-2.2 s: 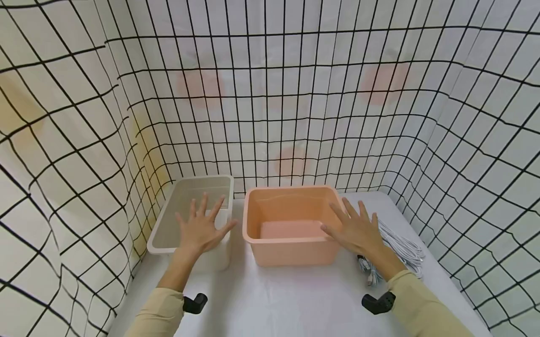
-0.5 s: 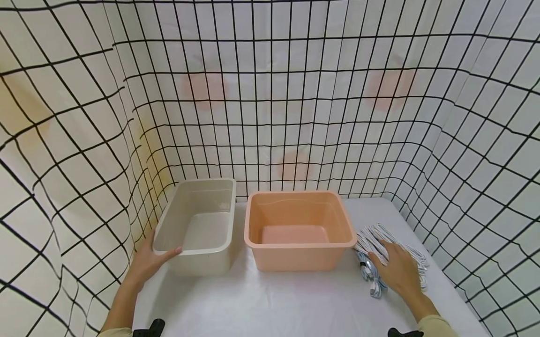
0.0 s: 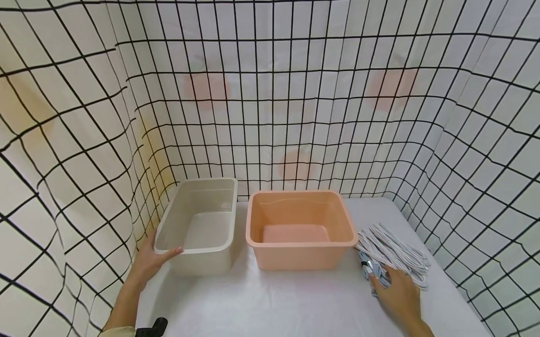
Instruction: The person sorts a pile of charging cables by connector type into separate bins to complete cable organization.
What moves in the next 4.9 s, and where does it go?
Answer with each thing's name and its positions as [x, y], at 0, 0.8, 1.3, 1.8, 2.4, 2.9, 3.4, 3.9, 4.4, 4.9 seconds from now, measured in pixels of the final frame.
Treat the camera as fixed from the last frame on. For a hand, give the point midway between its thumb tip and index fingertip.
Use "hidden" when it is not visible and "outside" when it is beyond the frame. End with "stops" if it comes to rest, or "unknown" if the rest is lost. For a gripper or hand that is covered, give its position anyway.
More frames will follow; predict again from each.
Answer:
small pale blue bundled cable: [379, 272] [381, 271] [387, 262] [387, 241] [359, 216] [331, 200] [303, 193] [277, 189] [256, 187] [239, 186]
right hand: [379, 270] [389, 273] [390, 260] [389, 239] [362, 215] [334, 200] [306, 194] [280, 190] [260, 187] [243, 186]

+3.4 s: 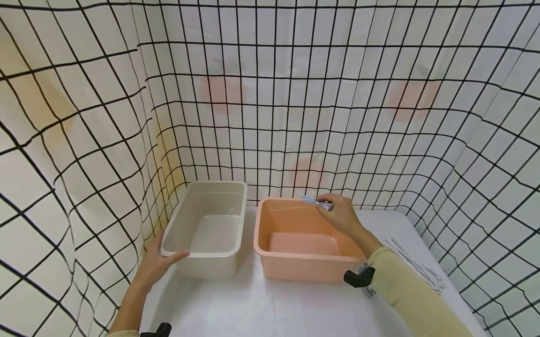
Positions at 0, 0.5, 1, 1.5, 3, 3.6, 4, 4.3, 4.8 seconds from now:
small pale blue bundled cable: [316, 202] [289, 197] [268, 193] [251, 191] [229, 217] stops
right hand: [319, 203] [291, 197] [271, 193] [254, 191] [229, 195] [236, 196] [241, 197] [247, 198] [257, 198]

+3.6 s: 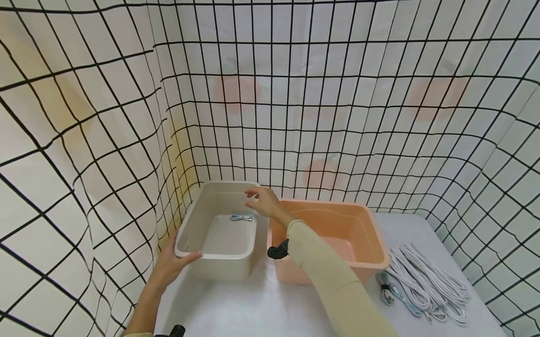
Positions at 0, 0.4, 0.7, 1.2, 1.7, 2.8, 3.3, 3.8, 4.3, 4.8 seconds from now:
right hand: [249, 197] [254, 198] [260, 199] [270, 200] [278, 202] [308, 209] [319, 210] [332, 212] [345, 213] [354, 217]

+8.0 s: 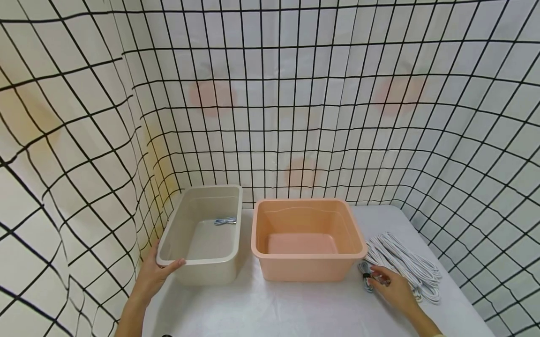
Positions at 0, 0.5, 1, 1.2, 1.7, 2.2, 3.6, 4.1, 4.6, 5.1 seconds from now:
bundled cable with black strap: [366, 276] [366, 275] [368, 270] [373, 268] [376, 261] [380, 253] [352, 215] [335, 209] [324, 208] [310, 203]
right hand: [371, 273] [368, 280] [376, 276] [381, 273] [385, 266] [389, 258] [363, 218] [347, 212] [333, 210] [320, 205]

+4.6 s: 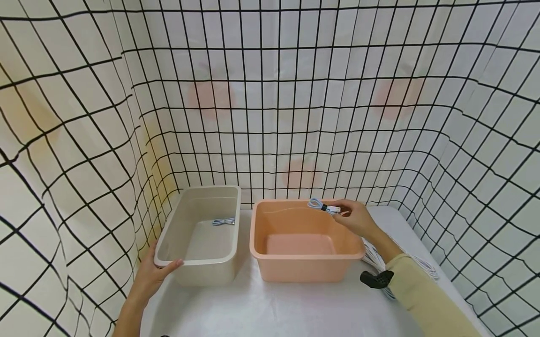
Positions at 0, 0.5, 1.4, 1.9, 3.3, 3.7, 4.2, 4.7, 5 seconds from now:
bundled cable with black strap: [324, 207] [310, 202] [272, 198] [252, 198] [213, 228] stops
right hand: [333, 210] [320, 204] [282, 199] [262, 200] [228, 201] [229, 199] [232, 198] [240, 197] [247, 194]

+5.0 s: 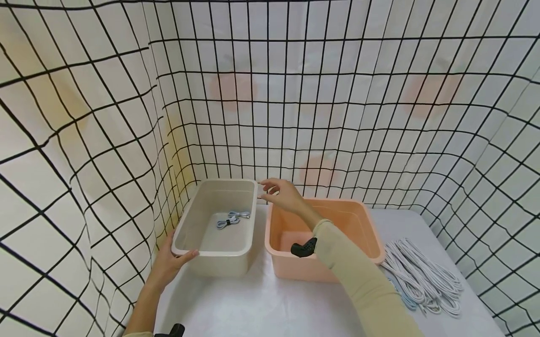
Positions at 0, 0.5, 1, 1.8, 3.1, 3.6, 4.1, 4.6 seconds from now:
right hand: [264, 190] [277, 189] [293, 190] [325, 204] [358, 214] [369, 220] [386, 229] [401, 243]

